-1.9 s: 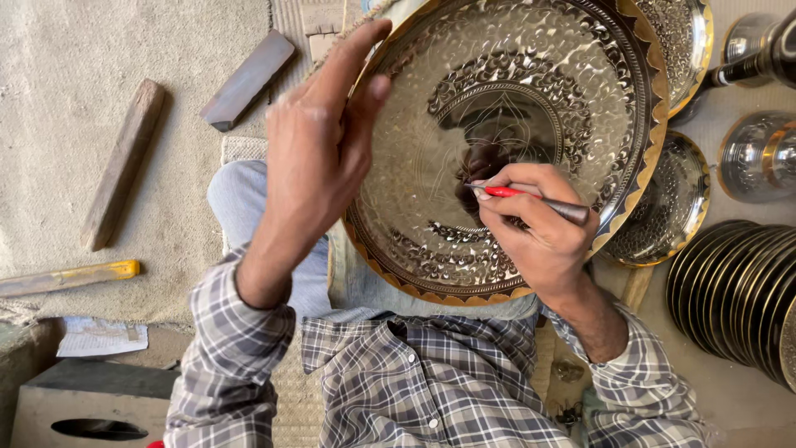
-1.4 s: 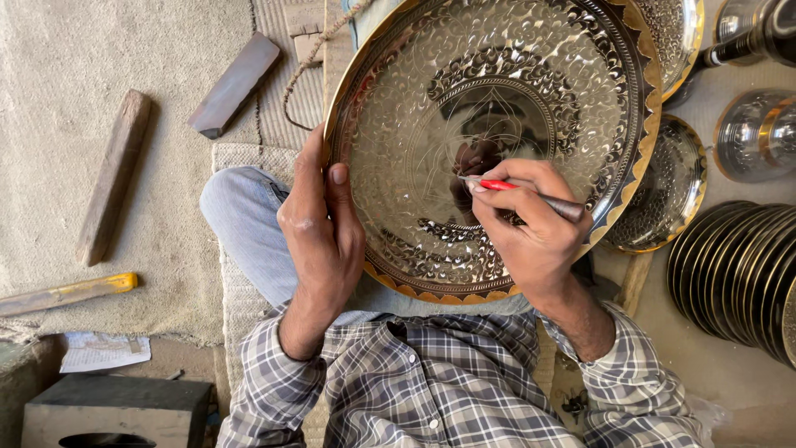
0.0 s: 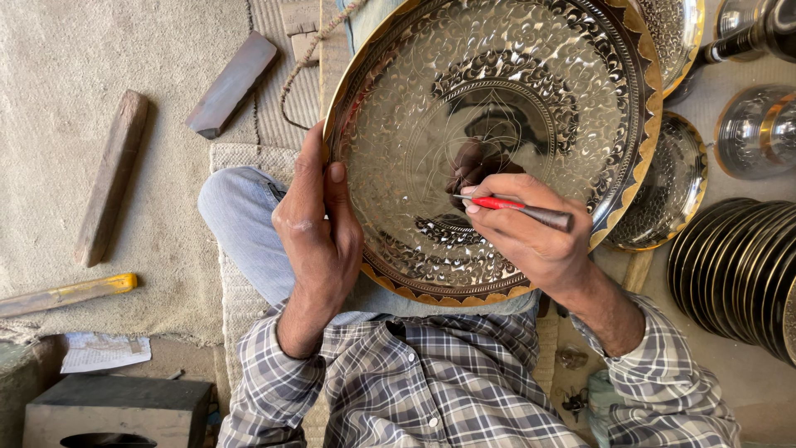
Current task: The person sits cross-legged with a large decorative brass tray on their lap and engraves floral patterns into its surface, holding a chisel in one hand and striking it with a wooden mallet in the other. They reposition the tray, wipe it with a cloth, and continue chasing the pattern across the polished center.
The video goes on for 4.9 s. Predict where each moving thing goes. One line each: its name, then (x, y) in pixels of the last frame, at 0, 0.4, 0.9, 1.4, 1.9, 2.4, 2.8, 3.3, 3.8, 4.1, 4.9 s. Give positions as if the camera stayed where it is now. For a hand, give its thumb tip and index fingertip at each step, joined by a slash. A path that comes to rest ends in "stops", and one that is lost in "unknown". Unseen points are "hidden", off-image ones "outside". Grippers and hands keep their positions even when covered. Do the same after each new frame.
red-handled engraving chisel: (514, 208) (518, 208) (543, 200) (553, 207) (532, 209) (512, 226) (508, 227) stops
left hand: (333, 164)/(317, 124) (340, 156)/(328, 110) (373, 66)/(373, 25) (363, 220)/(327, 169) (365, 229)/(331, 177) (343, 200)/(328, 149) (348, 194)/(327, 143) (348, 195)/(330, 140) (347, 195)/(329, 140) (347, 193)/(327, 142) (348, 190)/(332, 135)
right hand: (468, 217)/(477, 213) (473, 225)/(479, 216) (501, 213)/(655, 127) (498, 209)/(515, 185) (492, 218)/(503, 195) (478, 216)/(482, 208) (478, 215)/(482, 203) (476, 212)/(479, 204) (475, 212)/(476, 202) (474, 214)/(475, 204) (471, 226)/(473, 214)

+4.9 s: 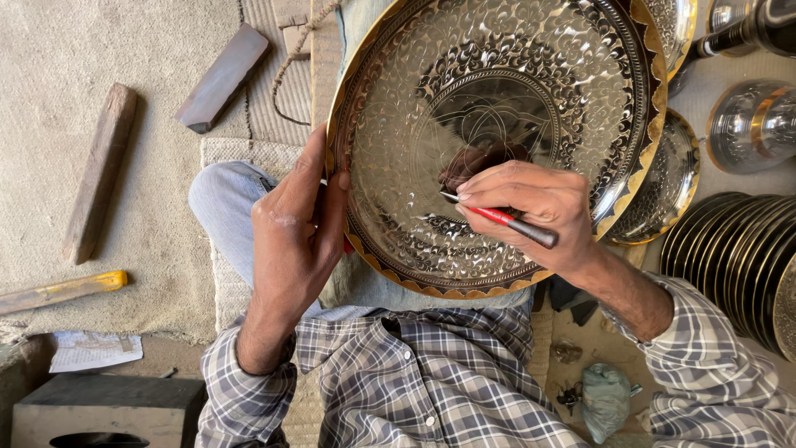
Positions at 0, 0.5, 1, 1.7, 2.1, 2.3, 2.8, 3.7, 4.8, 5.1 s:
red-handled engraving chisel: (500, 218) (504, 220) (512, 220) (552, 196) (542, 192) (535, 190) (521, 192) (517, 203) (515, 198) (513, 196)
left hand: (340, 179)/(323, 122) (343, 176)/(329, 117) (343, 178)/(327, 123) (341, 137)/(334, 78) (345, 140)/(319, 87) (331, 181)/(309, 133) (323, 156)/(307, 103) stops
right hand: (465, 216)/(467, 203) (470, 223)/(471, 211) (482, 231)/(478, 218) (506, 208)/(510, 192) (499, 193)/(500, 180) (493, 191)/(495, 181) (484, 187)/(488, 178) (481, 193)/(485, 184) (477, 192)/(481, 179) (476, 189)/(478, 174)

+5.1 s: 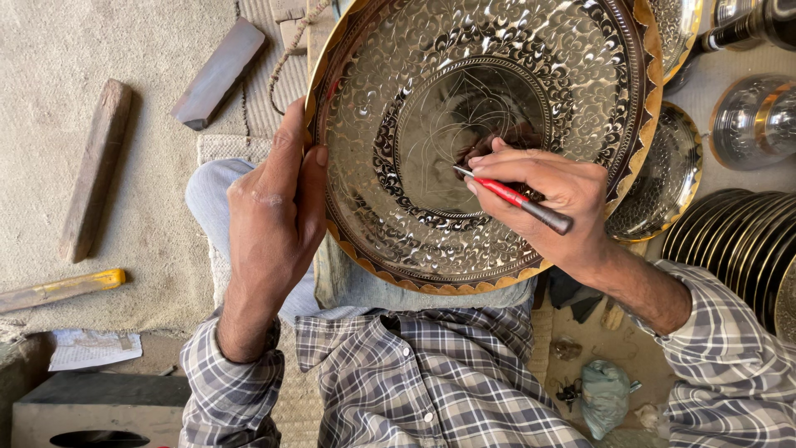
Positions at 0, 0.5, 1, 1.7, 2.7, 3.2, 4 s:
left hand: (320, 158)/(300, 102) (319, 155)/(302, 102) (320, 158)/(301, 103) (322, 154)/(302, 100) (319, 154)/(303, 102) (319, 155)/(302, 102) (336, 87)/(319, 32)
right hand: (476, 189)/(479, 174) (487, 189)/(490, 176) (484, 192)/(484, 178) (484, 191)/(483, 178) (484, 201)/(479, 190) (491, 212)/(486, 197) (479, 195)/(481, 184)

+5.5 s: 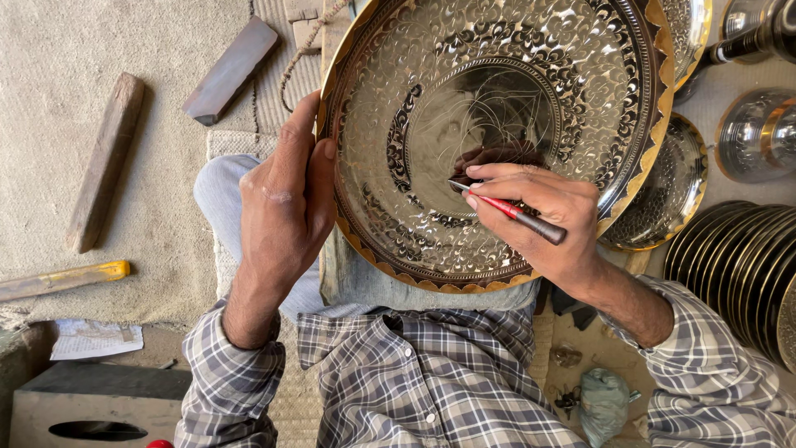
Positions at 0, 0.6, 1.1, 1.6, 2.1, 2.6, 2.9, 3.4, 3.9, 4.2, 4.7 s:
red-handled engraving chisel: (507, 209) (508, 210) (510, 210) (512, 211) (517, 210) (521, 212) (523, 210) (543, 190) (594, 194) (594, 195) (620, 179)
left hand: (327, 142)/(316, 96) (326, 143)/(315, 93) (327, 143)/(314, 96) (329, 146)/(316, 97) (327, 146)/(314, 96) (329, 147)/(315, 95) (330, 146)/(316, 92) (330, 144)/(316, 91) outside/(435, 427) outside/(405, 410) (343, 208)/(314, 156)
right hand: (478, 204)/(477, 193) (477, 207)/(476, 194) (478, 210)/(477, 197) (481, 213)/(478, 202) (485, 220)/(481, 205) (496, 228)/(489, 212) (501, 228)/(496, 213) (522, 211)/(513, 197) (561, 188)/(561, 174) (560, 189)/(559, 172) (580, 165)/(587, 155)

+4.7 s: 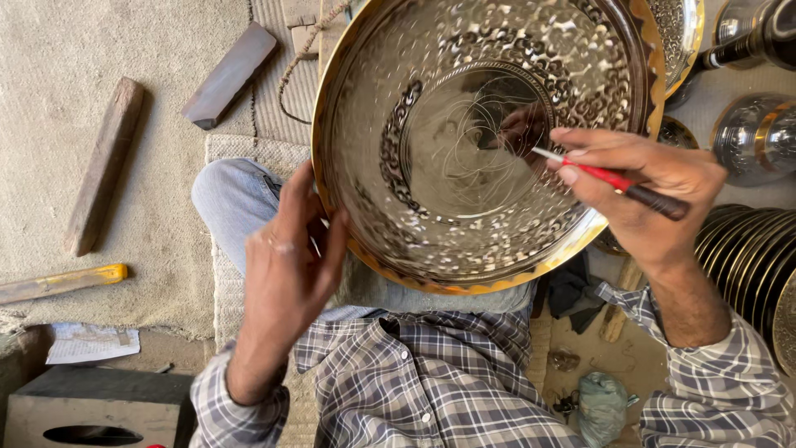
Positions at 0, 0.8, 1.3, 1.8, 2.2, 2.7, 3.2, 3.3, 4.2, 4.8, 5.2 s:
large engraved brass tray: (488, 131) (493, 133) (495, 132) (494, 132) (496, 132) (496, 131) (495, 131) (491, 135) (482, 150) (481, 141) (474, 138)
red-handled engraving chisel: (612, 180) (522, 202) (525, 201) (522, 203) (520, 206) (522, 211) (537, 204) (582, 197) (690, 275) (682, 244) (649, 164)
twisted rope: (307, 45) (307, 45) (307, 45) (307, 45) (307, 45) (307, 45) (307, 45) (307, 45) (307, 45) (307, 45) outside
left hand: (339, 209)/(310, 158) (330, 111)/(322, 77) (330, 111)/(322, 77) (330, 109)/(325, 79) (329, 111)/(324, 81) (331, 111)/(323, 77) (327, 121)/(320, 89) (320, 140)/(311, 113) outside (441, 395)/(461, 390) (324, 56)/outside
right hand: (573, 167)/(580, 157) (491, 192)/(491, 179) (493, 192)/(494, 179) (491, 195)/(490, 184) (488, 201)/(488, 191) (491, 214)/(490, 197) (506, 203)/(504, 190) (539, 186)/(536, 179) (674, 264)/(669, 255) (683, 234)/(667, 217) (626, 134)/(644, 114)

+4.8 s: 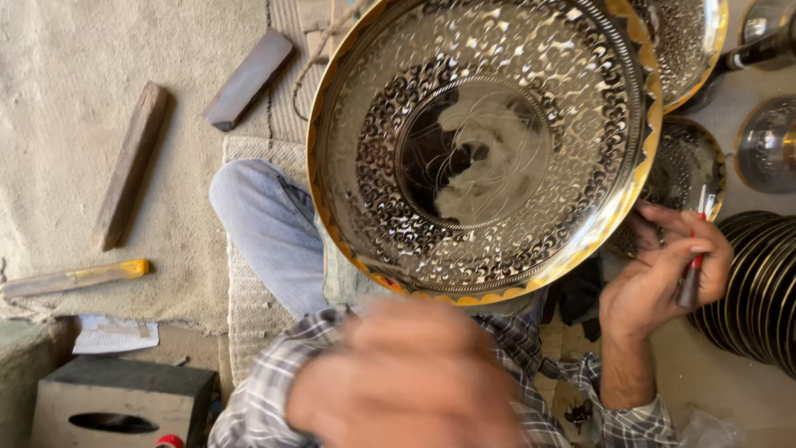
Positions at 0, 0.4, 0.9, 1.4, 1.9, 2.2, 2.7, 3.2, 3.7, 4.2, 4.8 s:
red-handled engraving chisel: (695, 251) (662, 169) outside outside (741, 122) (709, 142) (664, 169) (739, 152) (576, 273) (480, 81) (529, 112)
twisted rope: (318, 50) outside outside (548, 35) (512, 38) (509, 44) (519, 48) (530, 47) (525, 42) stops
dark wooden mallet stick: hidden hidden (571, 301) (571, 301) (571, 301) (571, 301) (571, 301) (571, 301) (563, 300) (559, 299) (661, 242)
left hand: (433, 395)/(453, 391) (332, 61)/(323, 3) outside (371, 39)/(353, 6) (385, 15)/outside (357, 33)/(363, 5) (374, 21)/outside (388, 29)/outside (576, 334)/(598, 312) (485, 123)/(490, 57) (526, 139)/(542, 73)
right hand: (695, 241)/(680, 223) (637, 138)/(656, 118) outside (763, 5)/outside (630, 101)/(631, 97) (606, 122)/(608, 108) (624, 149)/(646, 144) (729, 136)/(724, 109) (611, 378)/(587, 263) (559, 252)/(574, 216) (672, 256)/(653, 230)

